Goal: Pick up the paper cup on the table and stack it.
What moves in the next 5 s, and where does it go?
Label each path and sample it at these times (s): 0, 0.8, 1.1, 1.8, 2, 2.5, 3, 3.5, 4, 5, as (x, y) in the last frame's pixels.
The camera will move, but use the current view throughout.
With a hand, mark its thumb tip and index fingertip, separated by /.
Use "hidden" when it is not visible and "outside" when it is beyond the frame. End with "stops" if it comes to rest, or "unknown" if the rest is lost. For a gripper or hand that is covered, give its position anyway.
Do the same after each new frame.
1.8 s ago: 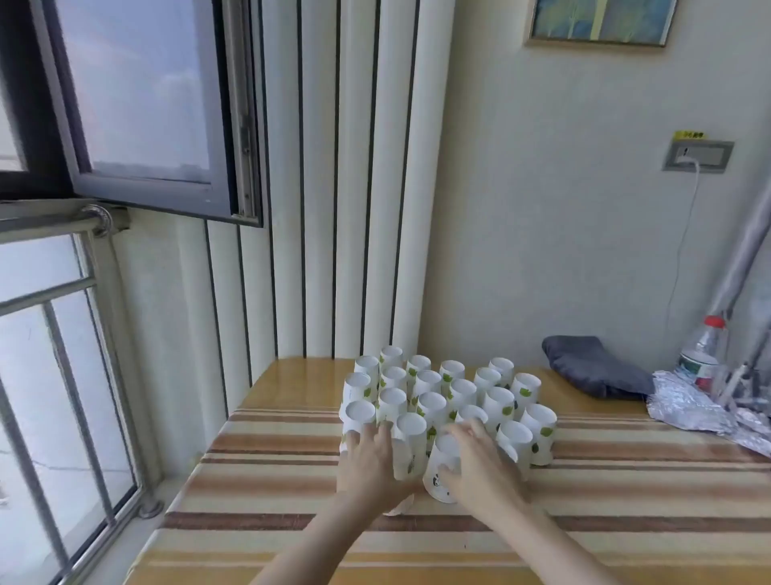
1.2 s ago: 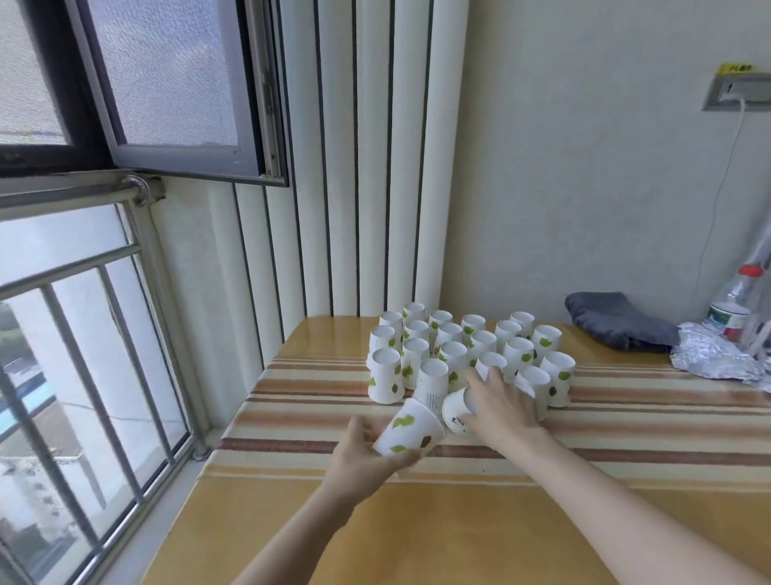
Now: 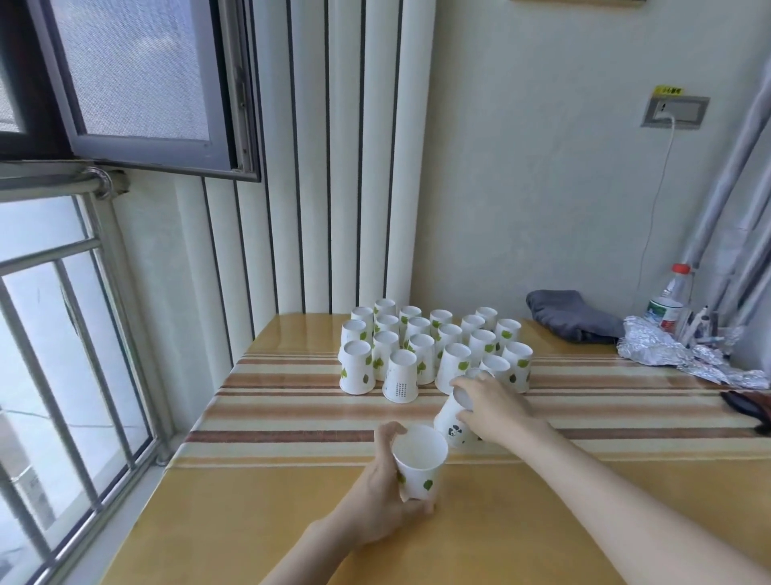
white leaf-print paper cup: (419, 463) (419, 479) stops
white leaf-print paper cup: (458, 417) (429, 351) (430, 411) (422, 458) (422, 458) (422, 458) hidden hidden hidden hidden
white leaf-print paper cup: (481, 385) (481, 385) (481, 385) (474, 397) (473, 401) (432, 339) (432, 419) (420, 448) stops
white leaf-print paper cup: (357, 367) (357, 367) (357, 367) (357, 367) (357, 367) (357, 367) (357, 367) (357, 367) (359, 369) (398, 366)
white leaf-print paper cup: (495, 372) (495, 372) (495, 372) (495, 372) (495, 372) (495, 372) (495, 372) (489, 378) (489, 383) (474, 377)
left hand: (431, 503)/(411, 437) (430, 336)/(403, 317) (451, 409)/(425, 355) (385, 364)/(367, 341) (392, 366)/(376, 343) (437, 318)/(422, 315) (448, 433)/(451, 374) (377, 357)/(362, 325) (369, 373)/(356, 342) (415, 384)/(379, 332)
right hand: (458, 408)/(452, 379) (423, 370)/(443, 354) (473, 413)/(466, 385) (460, 383)/(468, 357) (458, 386)/(468, 372) (437, 324)/(439, 331) (495, 368)/(487, 373) (488, 381)/(492, 357) (484, 378)/(492, 354) (457, 376)/(476, 339)

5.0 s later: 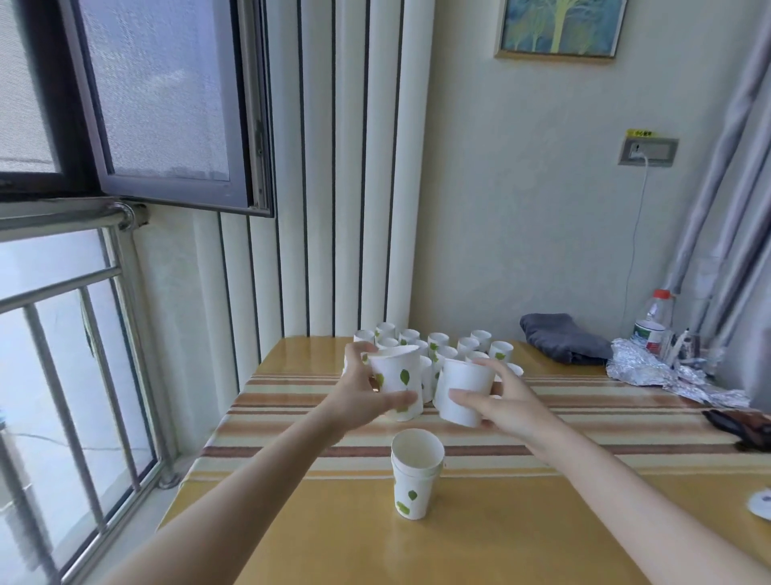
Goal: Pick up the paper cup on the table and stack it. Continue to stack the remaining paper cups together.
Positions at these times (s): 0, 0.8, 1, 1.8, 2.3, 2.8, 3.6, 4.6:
white leaf-print paper cup: (396, 382) (418, 450) (417, 462) hidden hidden hidden hidden hidden
white leaf-print paper cup: (464, 392) (452, 379) (429, 413) (419, 469) (419, 469) (419, 469) hidden hidden
white leaf-print paper cup: (401, 389) (401, 389) (401, 389) (403, 393) (420, 367) (425, 419) (416, 451) (416, 451)
white leaf-print paper cup: (385, 373) (385, 373) (385, 373) (385, 373) (385, 373) (385, 373) (388, 377) (403, 315)
white leaf-print paper cup: (448, 383) (448, 383) (448, 383) (448, 383) (448, 383) (448, 383) (450, 386) (450, 318)
left hand: (411, 398)/(379, 352) (427, 470)/(412, 416) (410, 451)/(398, 402) (420, 385)/(397, 358) (412, 353)/(408, 350) (382, 357)/(385, 363) (394, 372)/(387, 341) (409, 312)/(381, 292)
right hand: (448, 391)/(465, 358) (436, 388)/(461, 348) (413, 425)/(431, 375) (432, 376)/(438, 360) (437, 349)/(431, 355) (411, 410)/(402, 372) (440, 376)/(446, 362) (441, 322)/(458, 309)

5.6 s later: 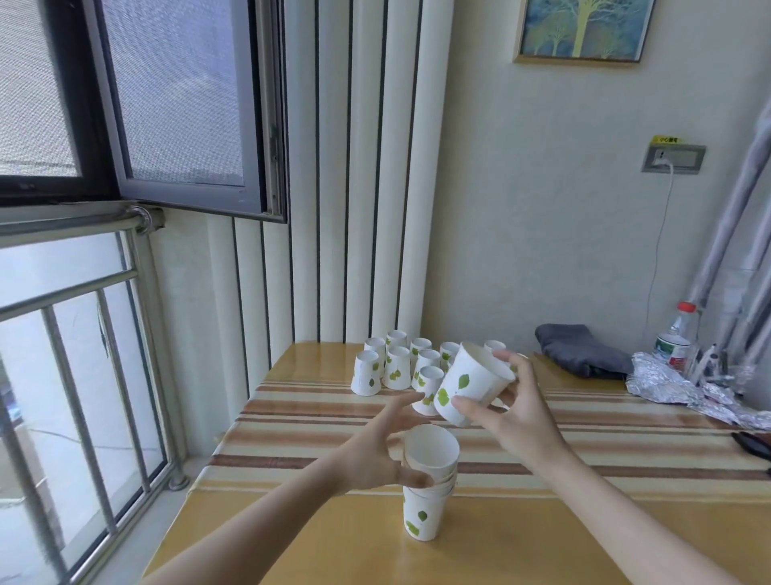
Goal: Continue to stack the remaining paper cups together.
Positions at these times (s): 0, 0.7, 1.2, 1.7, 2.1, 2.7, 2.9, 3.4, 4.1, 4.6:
white leaf-print paper cup: (472, 384) (428, 464) (428, 464) (428, 464) (428, 464) hidden hidden hidden hidden hidden
white leaf-print paper cup: (366, 373) (366, 373) (367, 371) (367, 378) (366, 355) (377, 364) (383, 367) (429, 374) (431, 444) (431, 444)
white leaf-print paper cup: (428, 390) (428, 390) (427, 390) (468, 386) (467, 361) (435, 419) (433, 446) (433, 446) hidden hidden
left hand: (432, 482)/(428, 395) (384, 356)/(379, 348) (373, 368)/(359, 343) (379, 367)/(366, 351) (365, 340)/(367, 358) (390, 362)/(391, 337) (396, 373)/(383, 331) (419, 409)/(414, 357) (385, 363)/(374, 348) (379, 363)/(383, 329)
right hand: (456, 405)/(484, 357) (450, 370)/(457, 358) (418, 387)/(426, 371) (468, 374)/(469, 387) (466, 356)/(469, 352) (420, 439)/(454, 391) (415, 447)/(450, 384) (410, 359)/(440, 313) (460, 355)/(461, 348) (481, 390)/(479, 366)

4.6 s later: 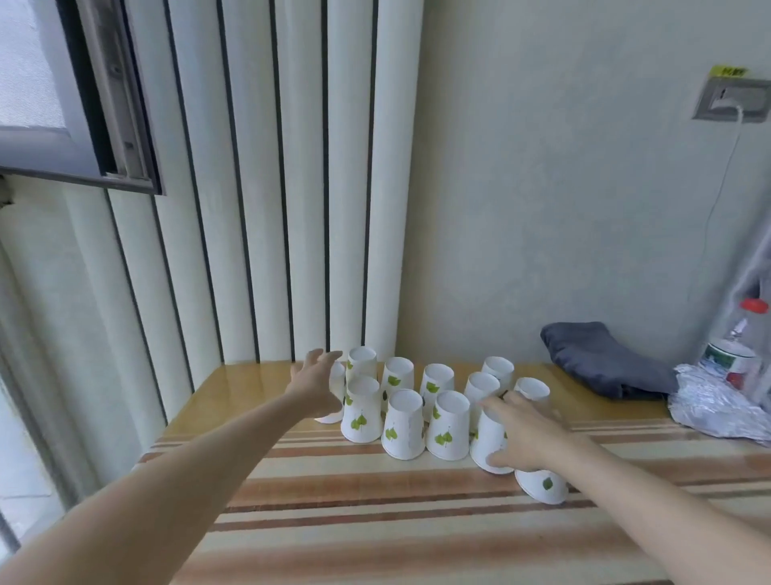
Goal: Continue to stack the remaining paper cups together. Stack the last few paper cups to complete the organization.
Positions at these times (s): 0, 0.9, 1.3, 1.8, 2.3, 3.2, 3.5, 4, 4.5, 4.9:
white leaf-print paper cup: (330, 393) (328, 389) (378, 502) outside hidden hidden hidden hidden hidden hidden
white leaf-print paper cup: (495, 439) (467, 384) (493, 481) (611, 524) outside outside outside outside outside hidden
white leaf-print paper cup: (361, 409) (361, 409) (361, 409) (361, 409) (361, 409) (362, 410) (362, 410) (285, 411) (273, 480) (327, 485)
white leaf-print paper cup: (543, 475) (543, 475) (543, 475) (543, 475) (543, 475) (549, 465) (528, 453) (497, 460) outside outside
left hand: (332, 406)/(340, 351) (326, 375)/(318, 389) (403, 547)/(375, 424) outside/(447, 580) outside/(319, 536) (347, 430)/(350, 369) (367, 428)/(379, 372) (283, 393)/(274, 419) (210, 509)/(287, 497) outside/(317, 454)
right hand: (489, 455)/(482, 408) (481, 385)/(503, 397) outside/(519, 445) outside/(690, 508) outside/(459, 579) (532, 466)/(545, 432) (523, 455)/(537, 460) (499, 454)/(481, 464) outside/(530, 575) outside/(477, 571)

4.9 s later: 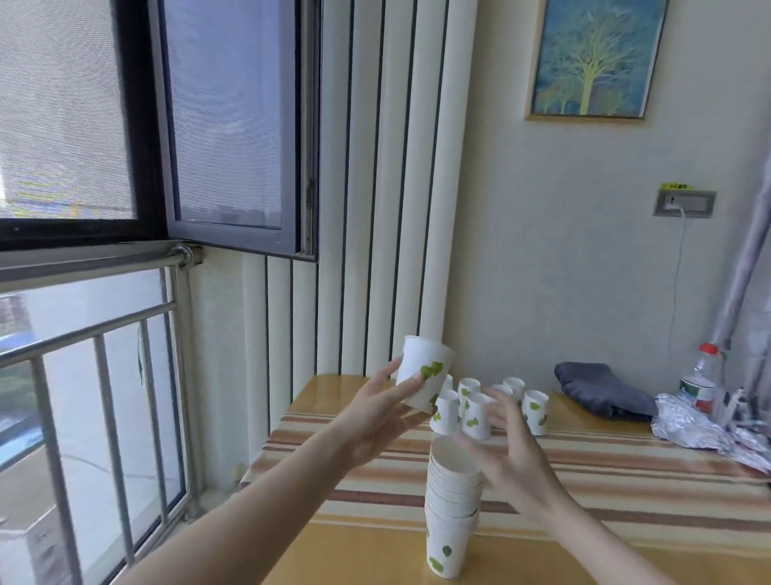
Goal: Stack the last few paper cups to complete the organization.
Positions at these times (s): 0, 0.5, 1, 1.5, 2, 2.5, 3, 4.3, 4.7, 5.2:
white leaf-print paper cup: (423, 373) (448, 404) (454, 467) (454, 467) (454, 467) (454, 467) hidden hidden hidden hidden
white leaf-print paper cup: (445, 411) (445, 411) (445, 411) (448, 408) (434, 403) (439, 377) (457, 428) hidden hidden hidden
white leaf-print paper cup: (477, 415) (477, 415) (477, 415) (475, 411) (481, 402) (481, 371) (524, 389) hidden hidden hidden
white leaf-print paper cup: (416, 377) (416, 377) (416, 377) (416, 377) (416, 377) (416, 377) (416, 377) (417, 377) (418, 385) (407, 356)
white leaf-print paper cup: (499, 399) (499, 399) (499, 399) (499, 399) (499, 399) hidden hidden (496, 404) (494, 406) (495, 378)
left hand: (425, 380)/(418, 364) (435, 419)/(428, 371) (415, 379)/(412, 371) (448, 419)/(450, 377) (439, 409)/(422, 385) (455, 388)/(438, 344) (467, 458)/(461, 391) (416, 384)/(415, 357) (422, 397)/(426, 364) (412, 353)/(394, 350)
right hand: (451, 438)/(475, 387) (441, 384)/(464, 349) (479, 385)/(482, 381) (478, 413)/(471, 381) (474, 401)/(496, 395) (465, 369)/(485, 345) (505, 395)/(534, 350) (493, 400)/(492, 374) (487, 397)/(489, 382) (492, 374)/(508, 366)

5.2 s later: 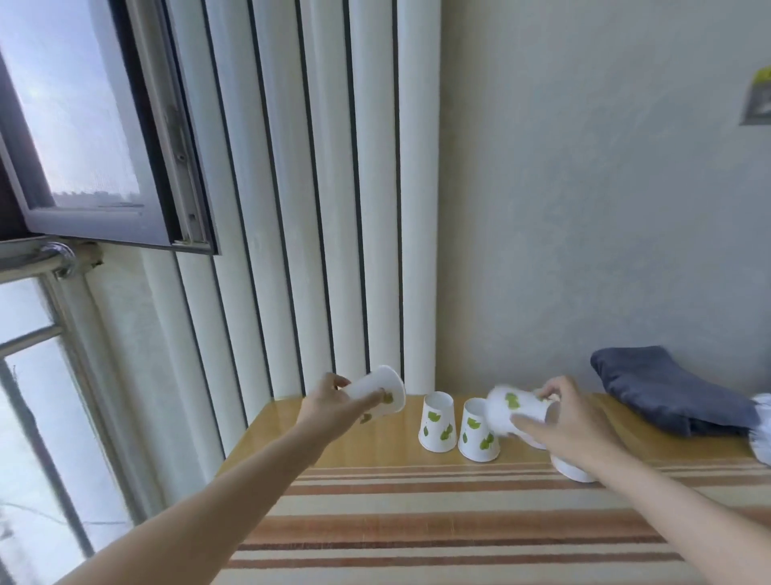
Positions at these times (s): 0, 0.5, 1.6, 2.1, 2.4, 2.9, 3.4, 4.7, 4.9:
white leaf-print paper cup: (376, 393) (436, 508) outside hidden hidden hidden hidden hidden hidden
white leaf-print paper cup: (518, 415) (541, 445) (547, 550) outside outside hidden hidden hidden hidden
white leaf-print paper cup: (437, 421) (437, 421) (437, 421) (437, 421) (437, 421) (437, 421) (421, 420) outside outside
white leaf-print paper cup: (573, 463) (573, 463) (573, 463) (573, 463) (573, 463) (572, 442) (574, 442) (631, 558) outside
left hand: (383, 389)/(355, 384) (438, 521)/(414, 436) outside/(487, 467) (477, 575)/(445, 461) (412, 395)/(407, 394) (436, 452)/(429, 384) (425, 423)/(411, 395) outside/(423, 526) outside/(345, 521)
right hand: (515, 416)/(539, 399) (522, 472)/(548, 436) outside/(543, 491) outside/(552, 487) (600, 478)/(611, 437) (558, 454)/(567, 411) (566, 431)/(590, 418) outside/(704, 483) outside/(531, 516)

